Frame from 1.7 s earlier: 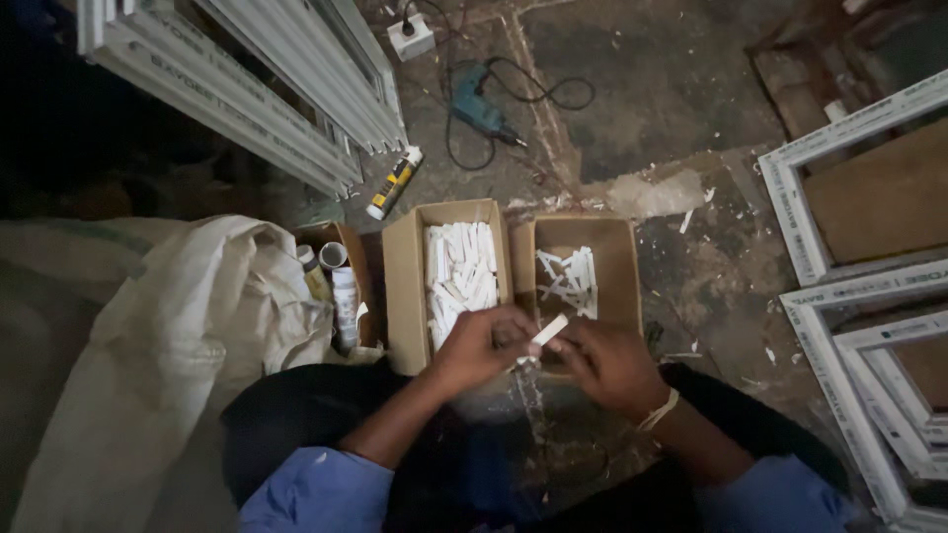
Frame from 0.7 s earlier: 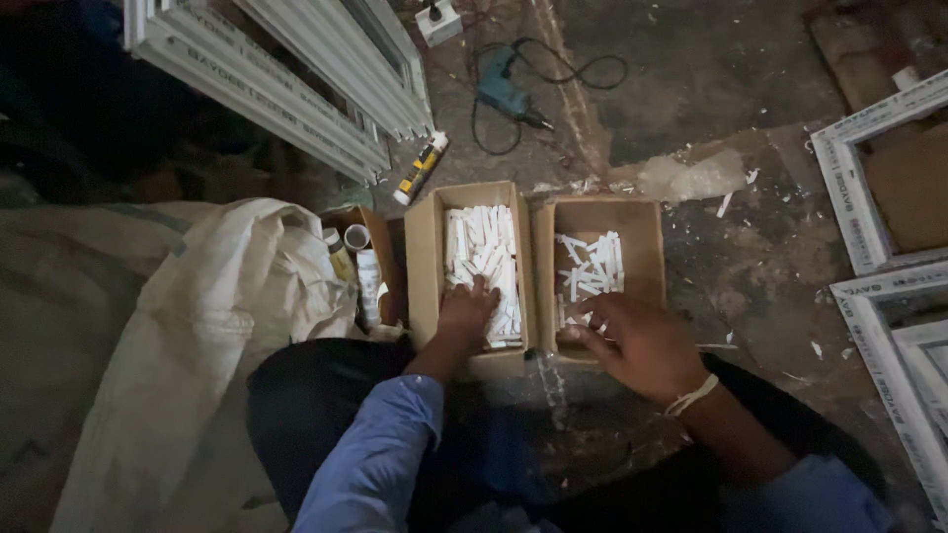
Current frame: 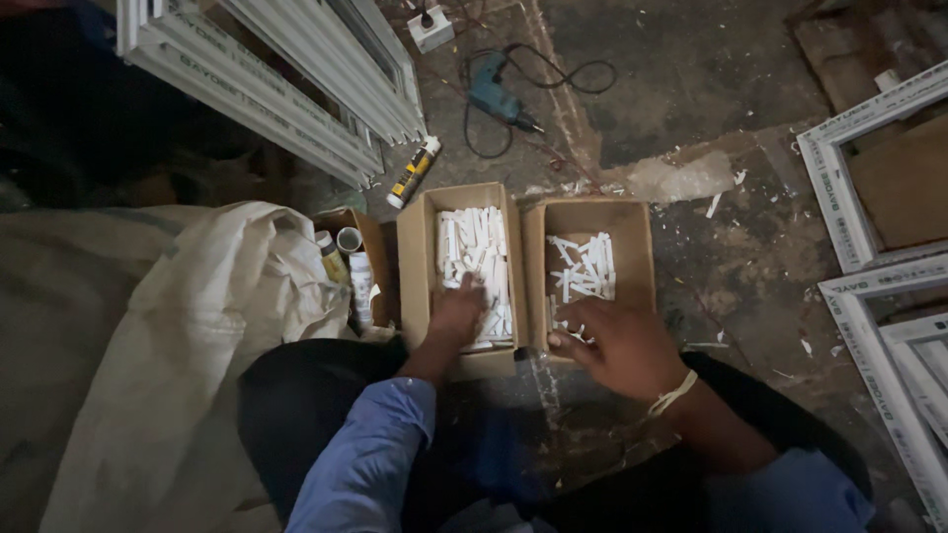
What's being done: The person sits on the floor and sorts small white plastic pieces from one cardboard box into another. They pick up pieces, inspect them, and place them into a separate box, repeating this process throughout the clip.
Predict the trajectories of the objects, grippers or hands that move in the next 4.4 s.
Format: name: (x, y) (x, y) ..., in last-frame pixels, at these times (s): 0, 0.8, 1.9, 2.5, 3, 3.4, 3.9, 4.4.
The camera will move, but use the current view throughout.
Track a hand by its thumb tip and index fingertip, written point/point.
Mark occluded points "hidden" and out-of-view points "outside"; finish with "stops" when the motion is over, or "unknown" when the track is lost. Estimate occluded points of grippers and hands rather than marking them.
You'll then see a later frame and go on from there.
handful of white plastic pieces: hidden hidden (452, 284) (432, 279) (482, 311) (463, 295) (467, 298) (483, 308)
small white plastic piece: hidden hidden (531, 254) (599, 244) (514, 300) (519, 280) (502, 320) (517, 309)
left hand: (473, 320)/(479, 305) (484, 313)/(484, 290) (453, 263)/(478, 239) (430, 258)/(451, 244) (515, 313)/(503, 293) (499, 295)/(494, 267) (501, 310)/(497, 284) (514, 320)/(519, 288)
right hand: (555, 341)/(563, 319) (555, 351)/(560, 324) (514, 263)/(512, 243) (585, 262)/(605, 246) (528, 305)/(526, 285) (563, 287)/(564, 273) (514, 357)/(512, 313) (524, 327)/(516, 306)

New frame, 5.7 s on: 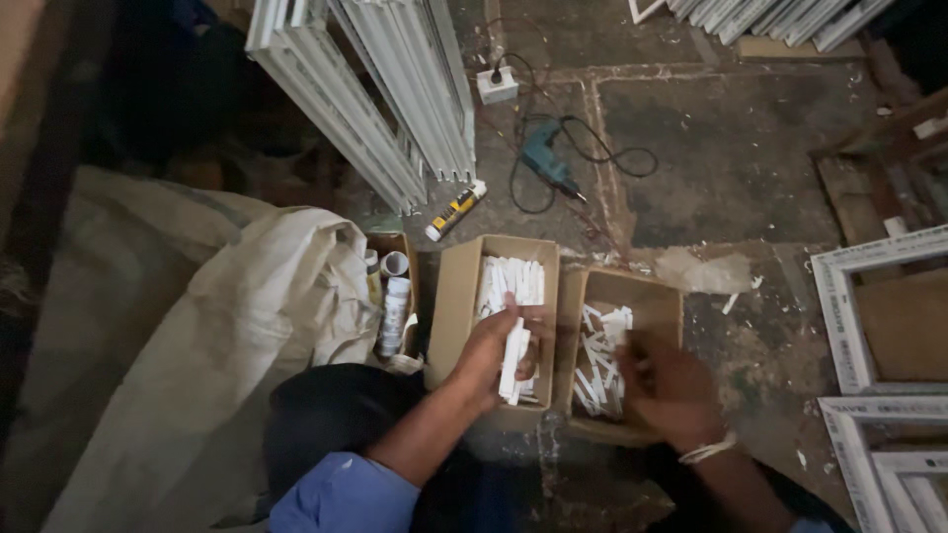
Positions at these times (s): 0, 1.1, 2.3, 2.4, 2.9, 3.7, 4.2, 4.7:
handful of white plastic pieces: (515, 360) (540, 362) (521, 369) (530, 403) (534, 390) (539, 369) (528, 362) (524, 355)
small white plastic piece: hidden (560, 349) (543, 358) (564, 380) (548, 391) (570, 376) (563, 386) hidden
left hand: (510, 304)/(547, 319) (563, 359)/(573, 342) (537, 325)/(553, 330) (556, 343)/(570, 347) (516, 329)/(571, 335) (570, 380)/(574, 356) (555, 361)/(554, 348) (550, 358)/(554, 350)
right hand: (614, 359)/(627, 347) (563, 389)/(569, 369) (588, 387)/(586, 372) (574, 396)/(572, 382) (572, 406)/(582, 392) (572, 395)/(582, 383) (584, 392)/(590, 390) (613, 373)/(629, 372)

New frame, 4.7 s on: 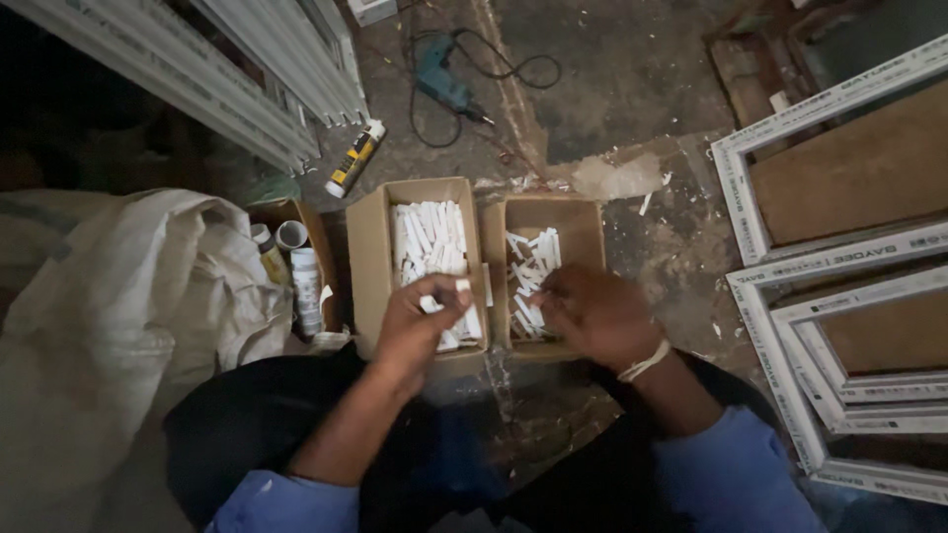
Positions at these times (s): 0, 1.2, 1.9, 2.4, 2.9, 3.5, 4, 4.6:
small white plastic piece: hidden (505, 293) (500, 320) (496, 334) (499, 302) (623, 254) (556, 275) hidden
left hand: (470, 299)/(473, 289) (511, 341)/(498, 267) (494, 336)/(501, 307) (493, 354)/(496, 329) (488, 320)/(488, 299) (504, 319)/(492, 292) (460, 258)/(429, 224) (502, 282)/(495, 256)
right hand: (533, 301)/(549, 295) (516, 308)/(523, 308) (510, 342)/(512, 325) (509, 350)/(512, 344) (501, 340)/(510, 323) (624, 291)/(632, 283) (672, 276)/(684, 255) (623, 285)/(636, 273)

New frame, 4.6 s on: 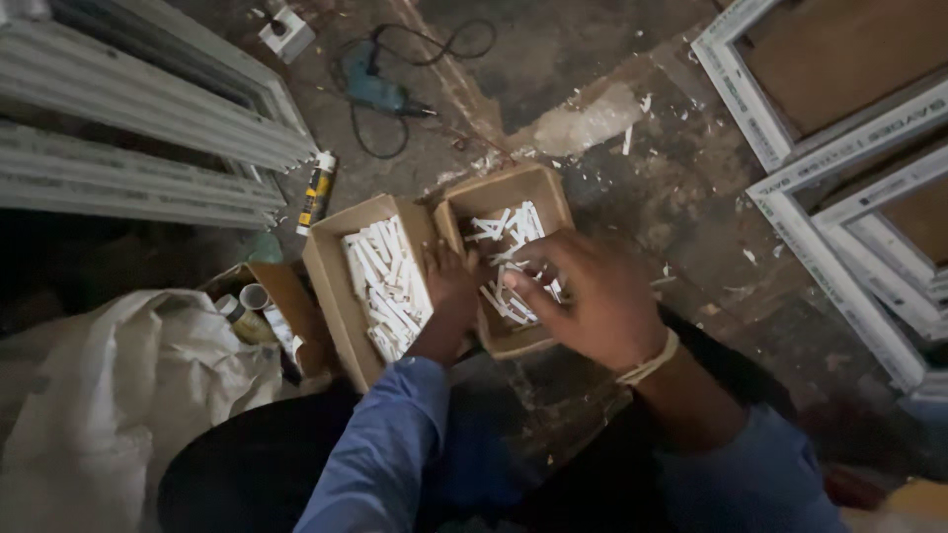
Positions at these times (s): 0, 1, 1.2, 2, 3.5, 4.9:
cardboard box with long side flap: (379, 290) (396, 308) (398, 317) (387, 294) stops
smaller brown cardboard box: (514, 258) (514, 258) (514, 258) (538, 235) (510, 267) (510, 267)
left hand: (479, 274)/(466, 249) (566, 345)/(536, 319) (559, 365)/(531, 339) (592, 339)/(567, 288) (387, 280)/(370, 253) (421, 249)/(424, 219)
right hand: (508, 280)/(525, 260) (500, 346)/(507, 310) (523, 308)/(526, 284) (543, 216)/(558, 213) (411, 254)/(427, 248) (485, 237)/(464, 233)

